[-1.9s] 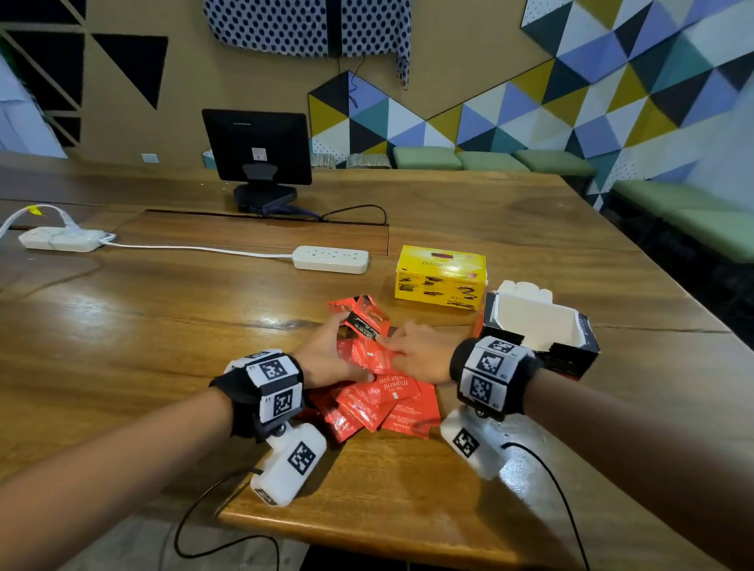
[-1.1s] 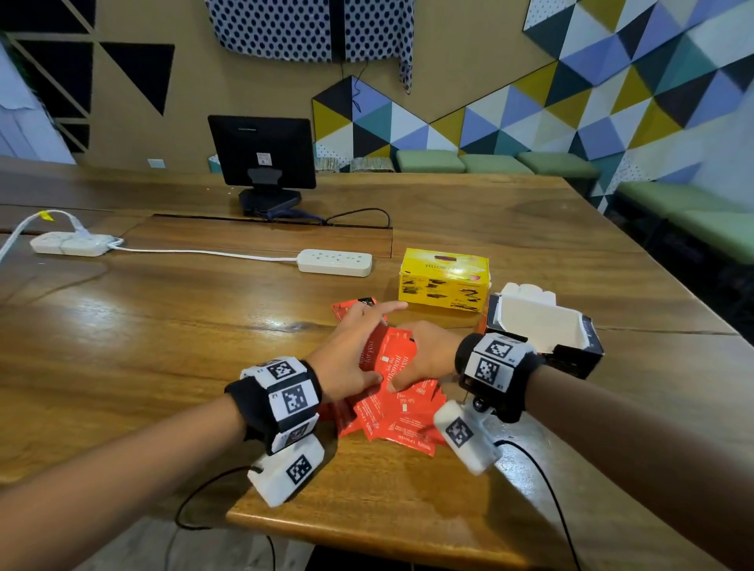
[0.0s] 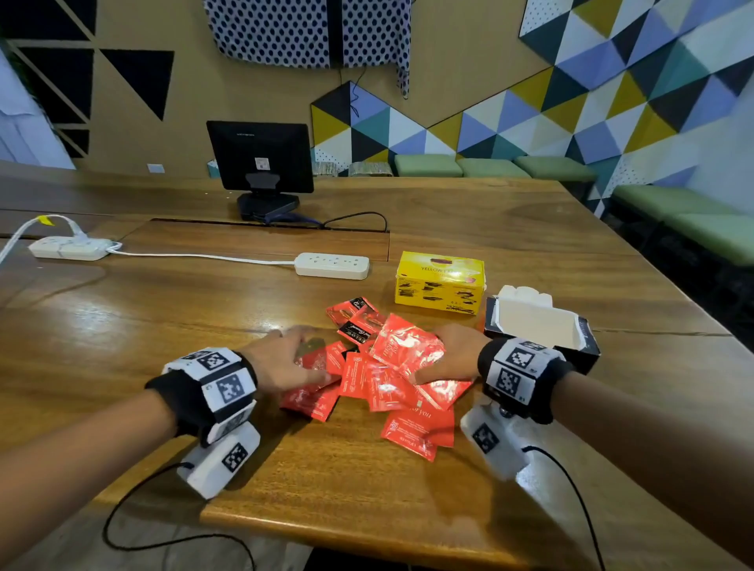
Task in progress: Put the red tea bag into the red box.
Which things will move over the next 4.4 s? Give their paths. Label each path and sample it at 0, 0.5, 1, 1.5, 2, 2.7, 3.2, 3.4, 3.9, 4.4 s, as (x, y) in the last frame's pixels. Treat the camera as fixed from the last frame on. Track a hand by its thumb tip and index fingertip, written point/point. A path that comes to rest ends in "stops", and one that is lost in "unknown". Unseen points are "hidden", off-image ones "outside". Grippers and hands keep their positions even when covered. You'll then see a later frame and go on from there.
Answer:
bunch of red tea bags: (383, 371) (375, 369) (388, 366) (407, 366) (399, 355) (375, 371) (356, 385) (362, 383) (389, 371) (402, 354)
left hand: (333, 372)/(310, 332) (375, 320)/(353, 287) (399, 376)/(389, 324) (399, 385)/(410, 301) (396, 363)/(384, 270) (316, 421)/(318, 360) (321, 423)/(327, 360) (327, 421)/(337, 357) (376, 397)/(380, 359) (388, 385)/(389, 310)
right hand: (406, 381)/(420, 354) (417, 445)/(405, 343) (391, 421)/(392, 330) (401, 391)/(405, 313) (396, 366)/(397, 315) (386, 380)/(381, 345) (358, 392)/(359, 371) (361, 392)/(361, 361) (388, 381)/(391, 325) (398, 374)/(408, 317)

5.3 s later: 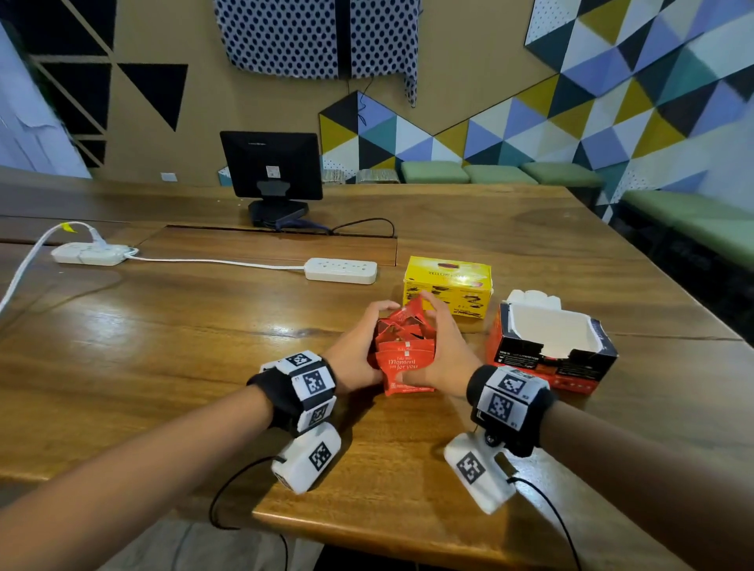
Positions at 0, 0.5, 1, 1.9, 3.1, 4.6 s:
left hand: (395, 378)/(398, 307) (406, 396)/(394, 297) (394, 390)/(374, 302) (406, 388)/(382, 312) (394, 403)/(387, 310) (401, 408)/(404, 318)
right hand: (392, 378)/(419, 292) (399, 385)/(407, 307) (409, 384)/(407, 324) (395, 378)/(404, 326) (404, 385)/(400, 327) (433, 379)/(422, 311)

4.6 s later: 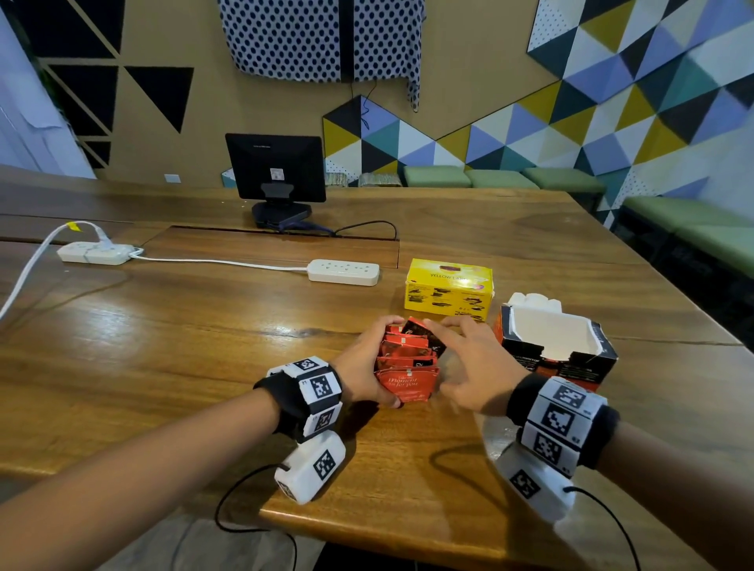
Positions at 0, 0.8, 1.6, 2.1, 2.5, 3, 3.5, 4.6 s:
bunch of red tea bags: (408, 360) (406, 364) (407, 366) (411, 365) (412, 366) (409, 367) (411, 369) (408, 377)
right hand: (434, 380)/(424, 312) (423, 374)/(404, 305) (419, 389)/(418, 349) (448, 376)/(428, 325) (466, 355)/(458, 353) (442, 385)/(432, 351) (432, 336)/(423, 327) (399, 352)/(395, 343)

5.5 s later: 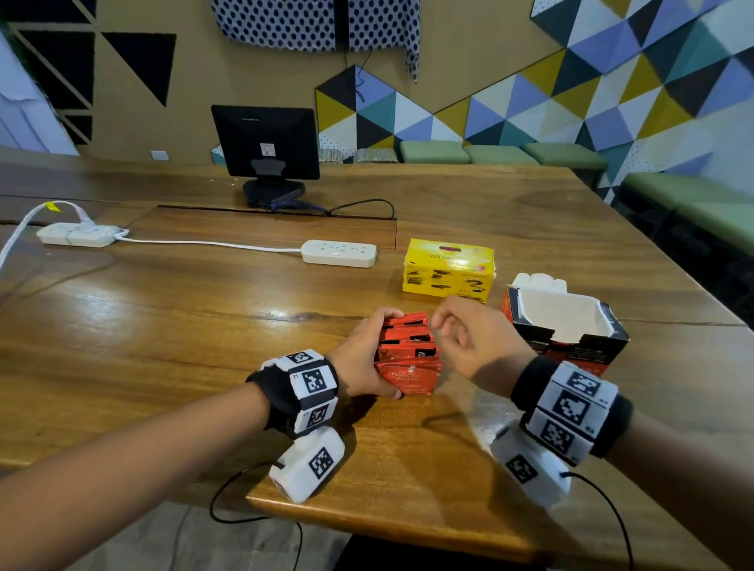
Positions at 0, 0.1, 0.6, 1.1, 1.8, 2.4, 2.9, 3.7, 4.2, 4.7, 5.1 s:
left hand: (403, 399)/(403, 316) (403, 398)/(403, 318) (414, 400)/(405, 317) (414, 400)/(405, 317) (426, 399)/(409, 316) (414, 387)/(415, 314) (412, 391)/(410, 306) (416, 392)/(415, 314) (410, 396)/(414, 323) (418, 387)/(397, 290) (414, 388)/(384, 314)
right hand: (437, 333)/(432, 329) (407, 361)/(405, 354) (441, 362)/(438, 350) (433, 335)/(420, 320) (456, 360)/(454, 354) (419, 380)/(430, 350) (418, 336)/(412, 330) (463, 337)/(467, 337) (454, 373)/(443, 380) (412, 379)/(414, 322) (404, 384)/(405, 324)

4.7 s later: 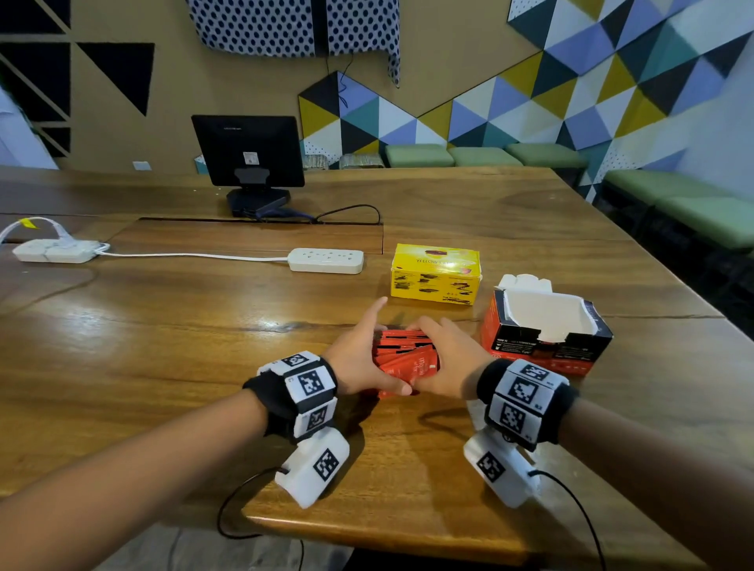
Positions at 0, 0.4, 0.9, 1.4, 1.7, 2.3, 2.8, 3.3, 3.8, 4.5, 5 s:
bunch of red tea bags: (405, 356) (397, 354) (403, 347) (401, 342) (404, 340) (498, 275) (555, 300) (545, 314) (532, 317) (543, 333) hidden
left hand: (409, 392)/(384, 296) (405, 393)/(373, 320) (405, 405)/(393, 320) (416, 399)/(400, 329) (410, 385)/(398, 318) (500, 316)/(476, 257) (559, 341)/(524, 276) (551, 349)/(530, 271) (537, 353)/(518, 270) (507, 366)/(491, 257) (505, 367)/(497, 263)
right hand: (402, 385)/(402, 327) (395, 391)/(393, 330) (405, 390)/(411, 302) (394, 378)/(401, 318) (403, 381)/(401, 325) (496, 310)/(494, 257) (551, 331)/(547, 279) (547, 335)/(544, 278) (529, 355)/(535, 302) (622, 261)/(574, 289) (545, 352)/(553, 333)

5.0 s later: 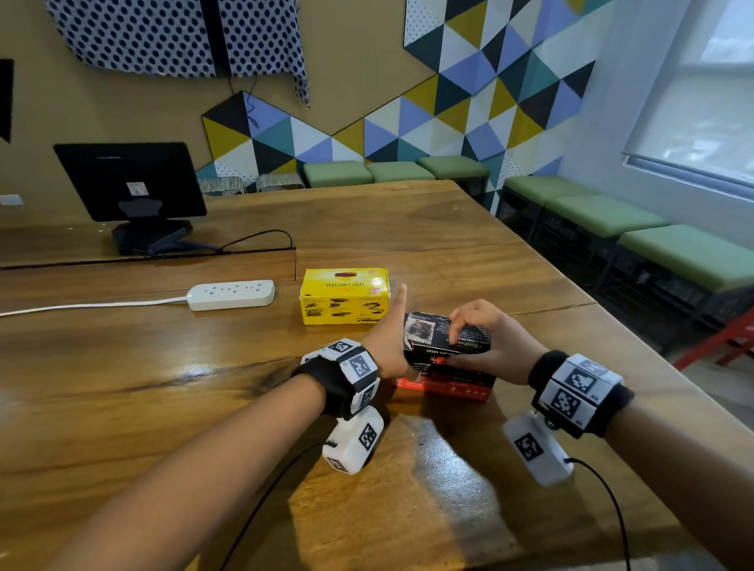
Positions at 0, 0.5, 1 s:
red and black tea box: (447, 356) (448, 349) (438, 295)
left hand: (417, 383)/(400, 281) (418, 371)/(395, 308) (417, 326)/(410, 312)
right hand: (449, 363)/(452, 345) (480, 363)/(453, 333) (471, 311)/(454, 276)

